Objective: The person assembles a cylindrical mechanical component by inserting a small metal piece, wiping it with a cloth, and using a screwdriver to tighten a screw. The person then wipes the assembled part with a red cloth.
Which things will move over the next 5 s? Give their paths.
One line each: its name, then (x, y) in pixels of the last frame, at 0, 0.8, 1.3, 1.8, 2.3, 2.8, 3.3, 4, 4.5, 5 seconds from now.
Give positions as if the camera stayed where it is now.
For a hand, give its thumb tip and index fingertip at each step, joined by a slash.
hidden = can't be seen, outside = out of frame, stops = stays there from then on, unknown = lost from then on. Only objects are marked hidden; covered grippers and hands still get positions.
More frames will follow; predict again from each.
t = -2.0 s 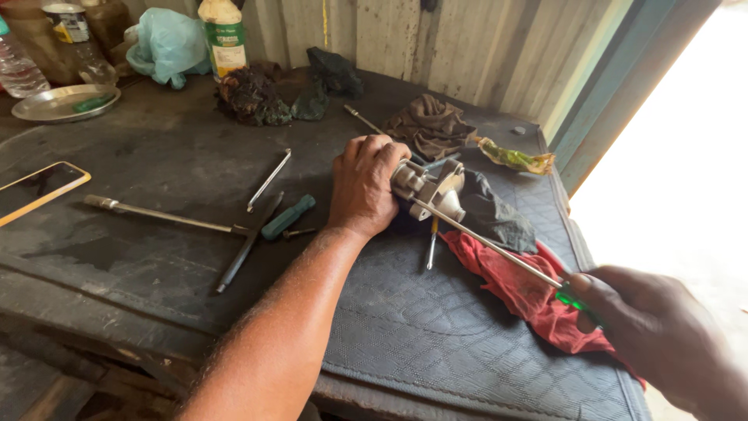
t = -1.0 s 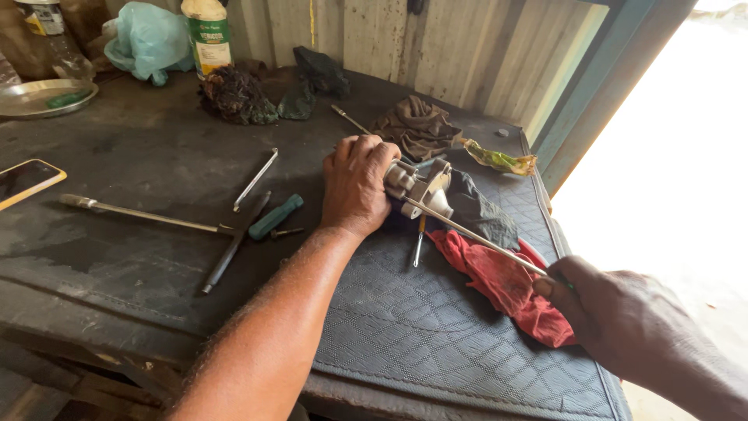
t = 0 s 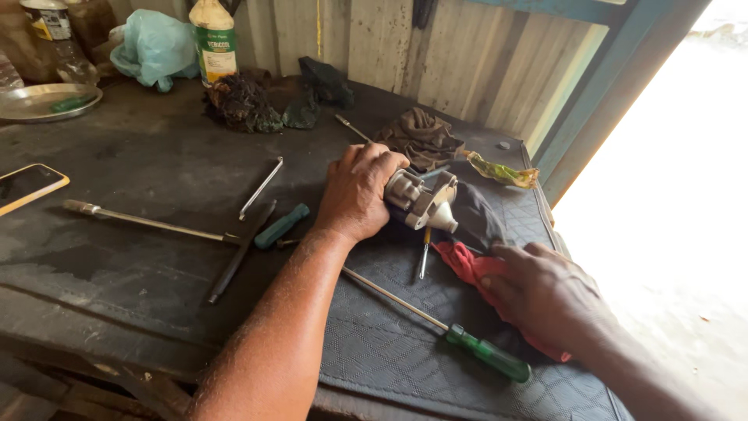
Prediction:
red cloth: (482, 271) (499, 258) (444, 217) (436, 200) (535, 280) (457, 255) (538, 291) (537, 294) (540, 297) (460, 228)
cylindrical metal starter motor: (406, 191) (394, 188) (407, 193) (398, 192) (394, 191) (396, 194) (391, 200) (396, 199) (390, 201) (399, 200)
left hand: (382, 189)/(404, 165) (396, 187)/(399, 169) (387, 189)/(399, 170) (396, 191)/(399, 174) (392, 191)/(399, 175) (382, 196)/(399, 176) (379, 204)/(391, 186) (384, 202)/(392, 186) (383, 202)/(385, 183) (375, 201)/(385, 183)
right hand: (487, 275)/(496, 257) (402, 232)/(387, 191) (427, 225)/(421, 204) (411, 216)/(432, 196) (417, 227)/(424, 214) (443, 192)/(452, 182) (424, 218)/(426, 195) (419, 225)/(434, 193) (415, 244)/(433, 199) (462, 204)/(467, 191)

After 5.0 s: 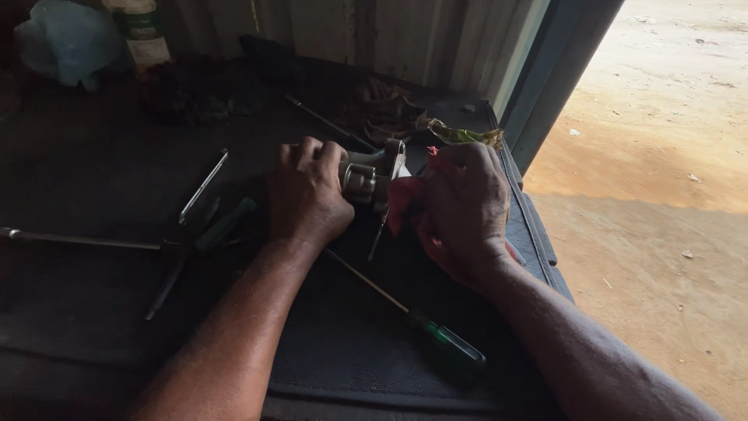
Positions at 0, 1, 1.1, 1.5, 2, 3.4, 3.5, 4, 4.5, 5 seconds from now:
red cloth: (409, 201) (477, 251) (482, 253) (482, 249) (472, 247) (405, 176) (407, 197) (401, 220) (440, 218) (401, 231)
blue-handled driver: (227, 223) (227, 223) (229, 218) (236, 197) (141, 193) (149, 210) stops
cylindrical metal starter motor: (362, 178) (350, 183) (306, 167) stops
left hand: (330, 182)/(338, 161) (327, 201)/(333, 163) (276, 183)/(274, 155) (235, 204)/(219, 201) (147, 199)/(128, 194) (335, 162)/(337, 153) (373, 155)/(377, 139) (383, 167)/(375, 144) (376, 162)/(365, 135) (383, 162)/(372, 144)
right hand: (417, 175)/(421, 160) (382, 226)/(386, 204) (381, 228)/(387, 204) (378, 227)/(384, 208) (380, 226)/(386, 211) (421, 154)/(432, 132) (406, 168)/(409, 136) (394, 168)/(388, 153) (449, 152)/(441, 140) (390, 186)/(400, 162)

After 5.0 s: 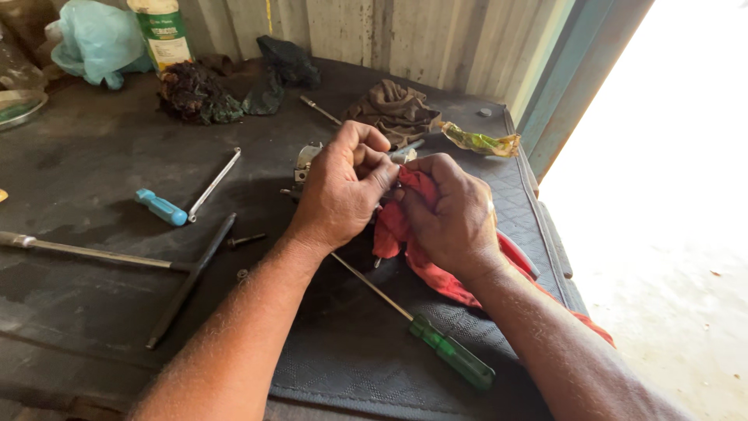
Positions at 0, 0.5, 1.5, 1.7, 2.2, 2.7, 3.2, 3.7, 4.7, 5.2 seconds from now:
red cloth: (409, 240) (405, 236) (427, 253) (428, 253) (408, 257) (424, 251) (461, 267) (461, 267) (461, 267) (487, 271)
small metal screw: (397, 178) (412, 162) (411, 172) (420, 184) hidden hidden hidden (409, 184) (387, 196) hidden
left hand: (394, 167)/(384, 149) (407, 168)/(408, 157) (416, 186)/(415, 174) (419, 192)/(417, 182) (412, 166)/(402, 179) (410, 162)/(402, 166) (381, 149)/(379, 152) (400, 180)/(398, 184) (376, 190)/(384, 176) (398, 203)/(387, 190)
right hand: (400, 192)/(411, 168) (413, 171)/(423, 164) (420, 170)/(419, 155) (429, 162)/(430, 156) (425, 160)/(424, 155) (435, 160)/(424, 150) (465, 168)/(469, 143) (412, 196)/(418, 181) (391, 210)/(394, 193) (429, 241)/(435, 204)

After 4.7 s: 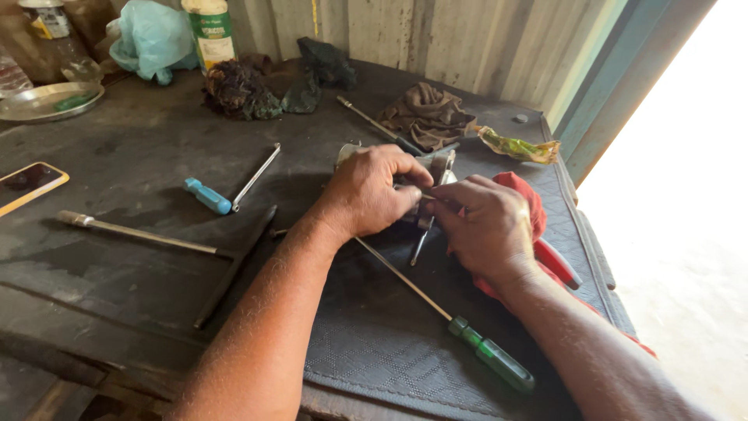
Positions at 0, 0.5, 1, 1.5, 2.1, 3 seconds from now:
green-handled screwdriver: (446, 316) (446, 316) (446, 316) (446, 316) (446, 316) (464, 313)
red cloth: (526, 210) (529, 275) (599, 169) (223, 123) (380, 65) (286, 156)
black rag: (464, 200) (464, 200) (609, 73) (110, 63) (155, 136) (155, 136)
left hand: (416, 189)/(424, 177) (438, 203)/(427, 190) (423, 198)/(426, 188) (429, 193)/(431, 182) (379, 110)/(385, 75) (409, 146)/(401, 145)
right hand: (429, 210)/(433, 194) (466, 244)/(473, 207) (616, 112)/(631, 67) (324, 121)/(314, 54) (530, 309)/(550, 266) (514, 339)/(509, 311)

